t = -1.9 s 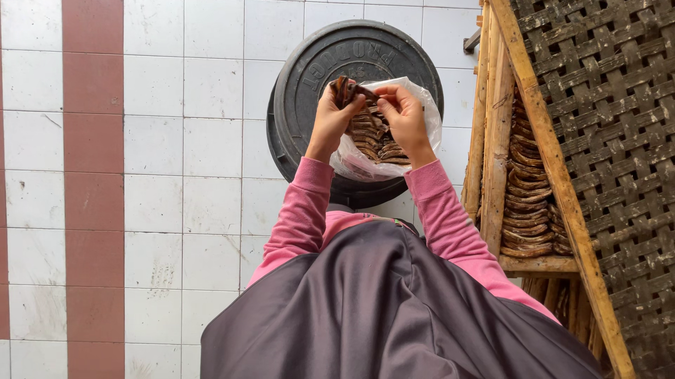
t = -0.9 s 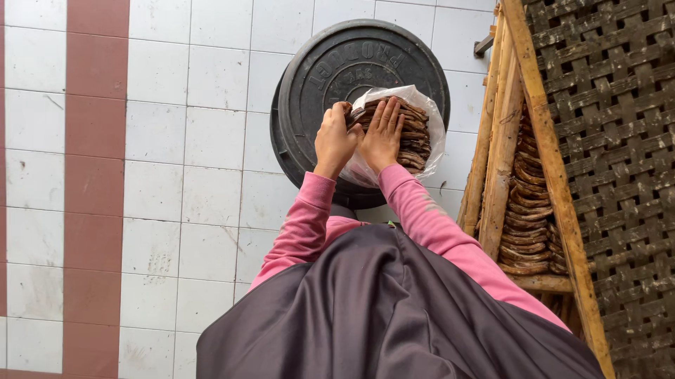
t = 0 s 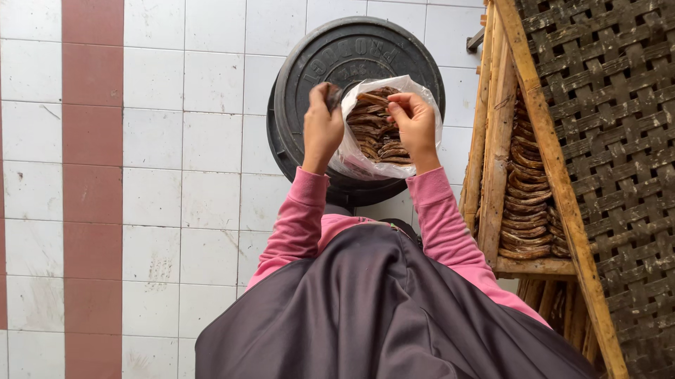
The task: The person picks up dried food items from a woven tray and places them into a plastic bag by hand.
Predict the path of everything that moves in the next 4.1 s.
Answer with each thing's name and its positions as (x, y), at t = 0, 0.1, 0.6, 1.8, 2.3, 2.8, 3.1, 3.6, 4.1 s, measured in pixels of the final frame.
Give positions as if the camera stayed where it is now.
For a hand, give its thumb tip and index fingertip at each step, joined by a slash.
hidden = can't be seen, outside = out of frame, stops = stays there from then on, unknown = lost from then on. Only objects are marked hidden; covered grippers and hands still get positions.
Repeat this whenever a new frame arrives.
bunch of dried banana strips: (332, 98) (331, 107) (335, 110) (340, 96) (342, 119) (330, 104) (348, 107) hidden hidden
left hand: (343, 102)/(327, 84) (355, 113)/(313, 90) (345, 131)/(322, 98) (338, 90)/(347, 87) (347, 143)/(339, 115) (334, 107)/(334, 97) (358, 108)/(355, 98) (349, 137)/(330, 100) (342, 145)/(338, 107)
right hand: (389, 104)/(388, 100) (383, 117)/(381, 114) (363, 136)/(365, 133) (403, 107)/(396, 101) (363, 144)/(362, 138) (360, 144)/(364, 140) (360, 133)/(366, 108) (368, 145)/(362, 131) (364, 147)/(364, 138)

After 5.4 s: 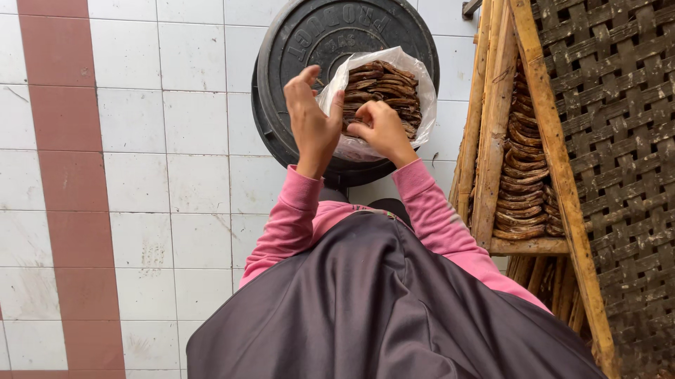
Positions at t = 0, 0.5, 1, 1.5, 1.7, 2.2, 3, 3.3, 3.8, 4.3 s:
white plastic bag of dried bananas: (380, 103) (381, 102) (368, 124) (387, 130) stops
left hand: (338, 94)/(317, 73) (333, 133)/(319, 91) (332, 127)/(337, 96) (449, 136)/(457, 99) (622, 239)/(665, 222) outside outside outside outside outside
right hand: (352, 129)/(361, 119) (359, 129)/(356, 118) (342, 157)/(348, 154) (497, 182)/(495, 175) (650, 255)/(653, 248) outside outside outside outside outside

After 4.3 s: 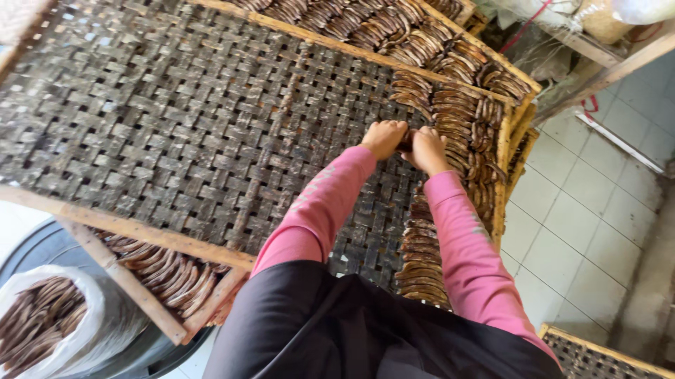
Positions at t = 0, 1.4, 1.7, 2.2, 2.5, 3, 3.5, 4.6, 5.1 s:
white plastic bag of dried bananas: (55, 321) (55, 321) (55, 321) (39, 327) (6, 344) outside outside stops
bunch of dried banana strips: (406, 140) (56, 354) outside outside outside outside outside outside outside
left hand: (395, 145)/(399, 130) (38, 350)/(58, 341) outside (44, 378)/outside outside outside outside outside (15, 363)/outside
right hand: (405, 156)/(412, 138) (65, 325)/(59, 319) (52, 327)/(56, 328) (50, 359)/(50, 351) (55, 368)/(44, 362) (58, 363)/(54, 365) outside outside (60, 334)/(52, 338)

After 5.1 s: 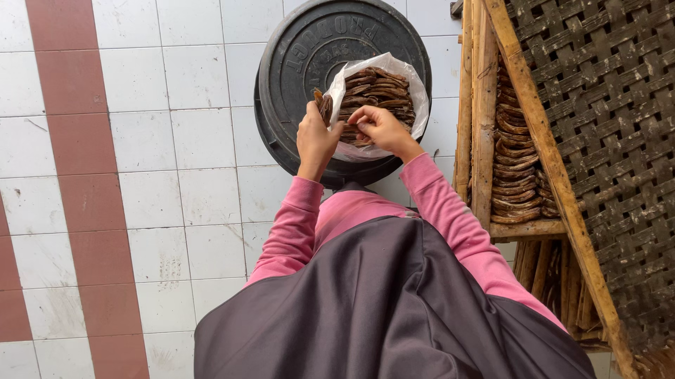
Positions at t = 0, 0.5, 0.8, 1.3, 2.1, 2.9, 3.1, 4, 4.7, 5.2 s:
white plastic bag of dried bananas: (376, 105) (376, 105) (376, 105) (376, 105) (362, 109) (367, 113) stops
bunch of dried banana strips: (323, 107) (322, 100) (352, 95) (361, 105) hidden (381, 113) (380, 105) (385, 95) (383, 132) (365, 99)
left hand: (342, 122)/(318, 111) (337, 103)/(328, 84) (367, 100)/(361, 83) (377, 103)/(370, 93) (399, 173)/(403, 163) (387, 131)/(387, 121) (385, 108)/(389, 101) (390, 100)/(391, 98) (372, 138)/(372, 130) (368, 105)/(367, 92)
right hand: (360, 125)/(354, 122) (354, 131)/(357, 126) (377, 101)/(376, 94) (382, 101)/(380, 96) (391, 135)/(383, 135) (403, 108)/(395, 112) (403, 101)/(394, 97) (399, 95)/(396, 90) (395, 138)/(392, 136) (378, 123)/(382, 108)

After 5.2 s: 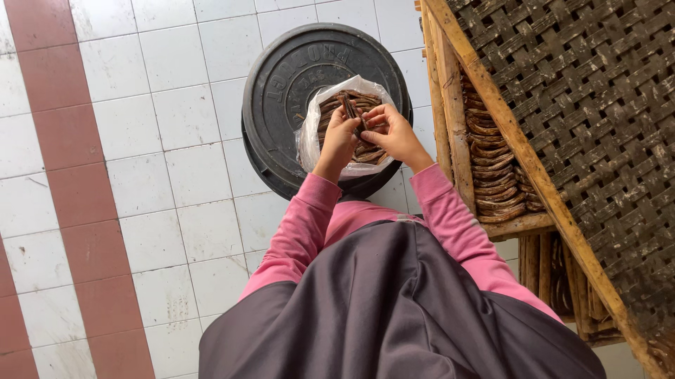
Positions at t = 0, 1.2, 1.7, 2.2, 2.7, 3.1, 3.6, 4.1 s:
bunch of dried banana strips: (352, 112) (373, 144) (359, 118) (367, 133) (370, 109) hidden hidden hidden
left hand: (356, 117)/(354, 104) (370, 152)/(362, 140) (365, 124)/(362, 115) (369, 143)/(359, 127) (366, 120)/(363, 99) (374, 119)/(365, 105) (369, 127)/(370, 118) (360, 141)/(357, 138)
right hand: (366, 134)/(369, 119) (388, 144)/(384, 143) (371, 132)/(373, 120) (379, 138)/(375, 135) (376, 129)/(381, 110) (384, 113)/(389, 108) (380, 125)/(385, 119) (377, 133)/(375, 134)

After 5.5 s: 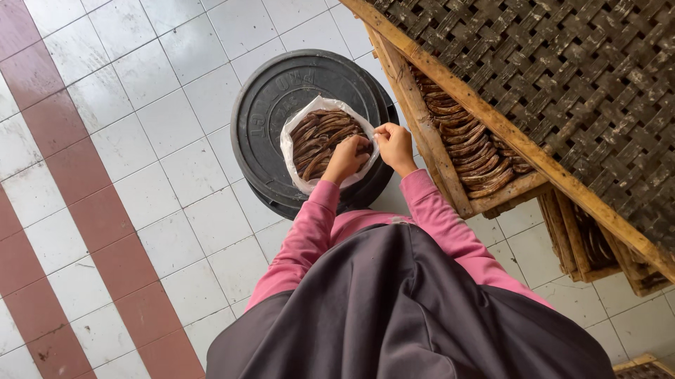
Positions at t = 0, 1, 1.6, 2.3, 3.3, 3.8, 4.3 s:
white plastic bag of dried bananas: (328, 143) (333, 158) (318, 135) (316, 165) (302, 154) (298, 137) (327, 168)
left hand: (367, 156)/(365, 145) (369, 137)/(349, 121) (360, 136)/(338, 121) (305, 155)/(266, 149) (283, 167)/(256, 152) (299, 179)/(253, 172) (401, 173)/(383, 147)
right hand: (376, 135)/(376, 134) (383, 126)/(379, 131) (351, 119)/(356, 135) (320, 155)/(320, 150) (284, 162)/(285, 150) (336, 175)/(327, 160) (465, 193)/(472, 171)

